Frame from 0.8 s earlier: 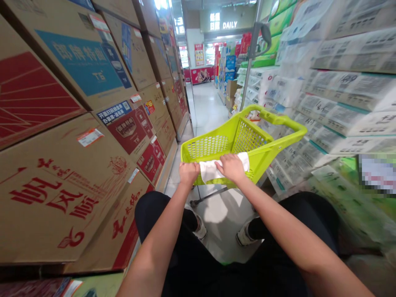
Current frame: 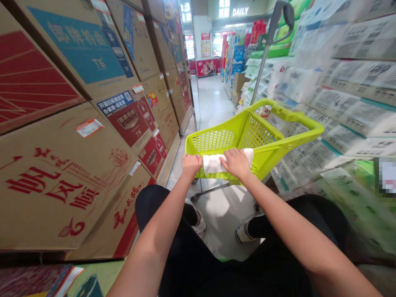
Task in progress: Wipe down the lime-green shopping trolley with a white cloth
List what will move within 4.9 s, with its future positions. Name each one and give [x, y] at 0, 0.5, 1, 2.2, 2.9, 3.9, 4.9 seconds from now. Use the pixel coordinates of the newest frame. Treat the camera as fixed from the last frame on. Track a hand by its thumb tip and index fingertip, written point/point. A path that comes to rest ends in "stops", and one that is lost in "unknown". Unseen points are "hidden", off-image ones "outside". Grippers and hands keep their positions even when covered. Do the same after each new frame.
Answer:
lime-green shopping trolley: [241, 148] [237, 147] [232, 145] [219, 144] [226, 142] [226, 140] [236, 142]
white cloth: [226, 161] [285, 142] [256, 151] [201, 170] [267, 111] [235, 126] [247, 141]
left hand: [200, 157]/[199, 162] [195, 150]/[195, 155] [220, 144]/[223, 149] [187, 143]/[188, 139] [230, 153]/[224, 162] [218, 128]/[218, 128] [219, 128]/[215, 129]
right hand: [223, 158]/[227, 157] [283, 140]/[290, 136] [246, 150]/[250, 148] [210, 170]/[199, 164] [282, 87]/[273, 97] [241, 138]/[241, 115] [230, 133]/[233, 128]

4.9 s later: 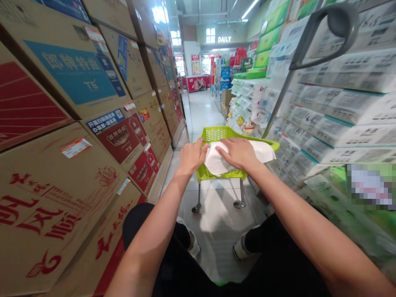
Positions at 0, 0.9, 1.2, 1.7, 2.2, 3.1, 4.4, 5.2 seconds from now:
lime-green shopping trolley: [224, 157] [217, 155] [216, 154] [219, 154] [217, 153] [216, 154] [223, 161] [235, 164]
white cloth: [234, 156] [238, 153] [236, 152] [236, 151] [241, 149] [245, 152] hidden [224, 168]
left hand: [207, 145]/[204, 145] [192, 147]/[190, 153] [194, 147]/[192, 155] [199, 148]/[197, 154] [193, 147]/[193, 153] [188, 148]/[188, 155] [219, 161]/[209, 166] [212, 159]/[199, 159]
right hand: [217, 150]/[221, 144] [230, 146]/[235, 146] [226, 147]/[230, 140] [224, 147]/[229, 145] [234, 148]/[235, 140] [241, 151]/[243, 146] unknown

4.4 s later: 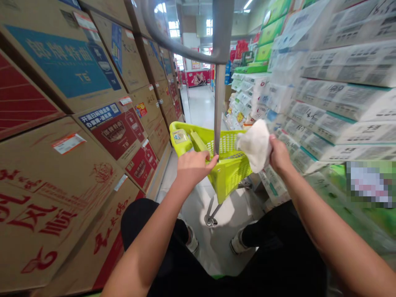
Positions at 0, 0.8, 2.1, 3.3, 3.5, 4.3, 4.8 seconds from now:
lime-green shopping trolley: [222, 158] [234, 162] [218, 159] [219, 158] [218, 157] [208, 159] [208, 160]
white cloth: hidden [223, 165] [250, 167] [207, 169] [213, 173] [202, 190] [204, 196]
left hand: [217, 158]/[206, 163] [209, 156]/[197, 155] [182, 153]/[174, 152] [177, 148]/[169, 148] [176, 146]/[169, 144] unknown

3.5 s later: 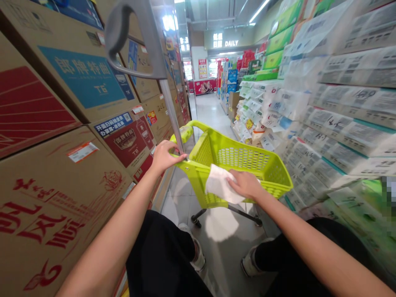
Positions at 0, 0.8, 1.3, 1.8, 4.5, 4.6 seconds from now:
lime-green shopping trolley: [230, 167] [219, 169] [219, 170] [228, 170] [224, 160] [223, 157]
white cloth: [225, 184] [213, 204] [216, 211] [223, 215] [217, 198] [219, 201]
right hand: [230, 180]/[234, 177] [219, 213]/[225, 210] [206, 217]/[215, 208] [226, 218]/[238, 217] [214, 198]/[223, 195] [222, 198]/[231, 195]

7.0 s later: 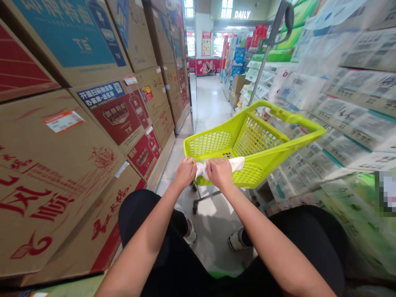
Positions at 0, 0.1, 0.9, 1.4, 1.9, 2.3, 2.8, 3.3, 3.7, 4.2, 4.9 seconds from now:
lime-green shopping trolley: [243, 150] [241, 150] [239, 150] [239, 149] [233, 149] [236, 148] [234, 150] [227, 152] [222, 149] [215, 149] [206, 151]
white cloth: [219, 167] [220, 169] [238, 162] [221, 168] [267, 150] [215, 165] [244, 159] [263, 153] [271, 140] [258, 146] [255, 144]
left hand: [196, 164]/[197, 168] [194, 164]/[196, 167] [190, 164]/[192, 166] [192, 165]/[195, 168] [187, 162]/[190, 165] [186, 163]/[189, 165] [184, 162]/[186, 168] [175, 157]/[176, 162] [177, 151]/[175, 158] [240, 154]/[227, 152] [231, 154]/[218, 155]
right hand: [208, 165]/[210, 168] [215, 164]/[218, 167] [234, 159]/[236, 161] [206, 167]/[209, 168] [254, 150]/[257, 152] [214, 163]/[217, 165] [233, 156]/[235, 159] [256, 155]/[256, 148] [281, 145]/[279, 135] [268, 152]/[264, 141] [268, 145]/[263, 139]

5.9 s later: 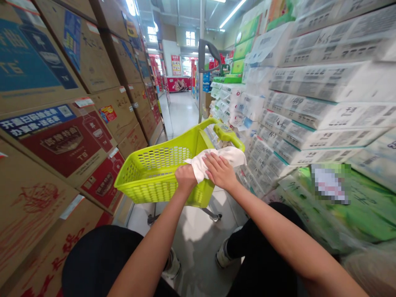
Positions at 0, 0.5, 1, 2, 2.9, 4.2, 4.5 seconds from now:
white cloth: [215, 162] [220, 152] [222, 150] [218, 163] [222, 161] [216, 147] hidden
left hand: [197, 168]/[194, 171] [206, 162]/[200, 165] [208, 164]/[198, 167] [199, 169]/[196, 171] [202, 168]/[198, 170] [191, 179]/[184, 178] [172, 173]/[170, 183]
right hand: [207, 173]/[203, 159] [211, 161]/[230, 149] [219, 157]/[237, 145] [213, 180]/[212, 166] [217, 176]/[219, 160] [228, 131]/[228, 145] unknown

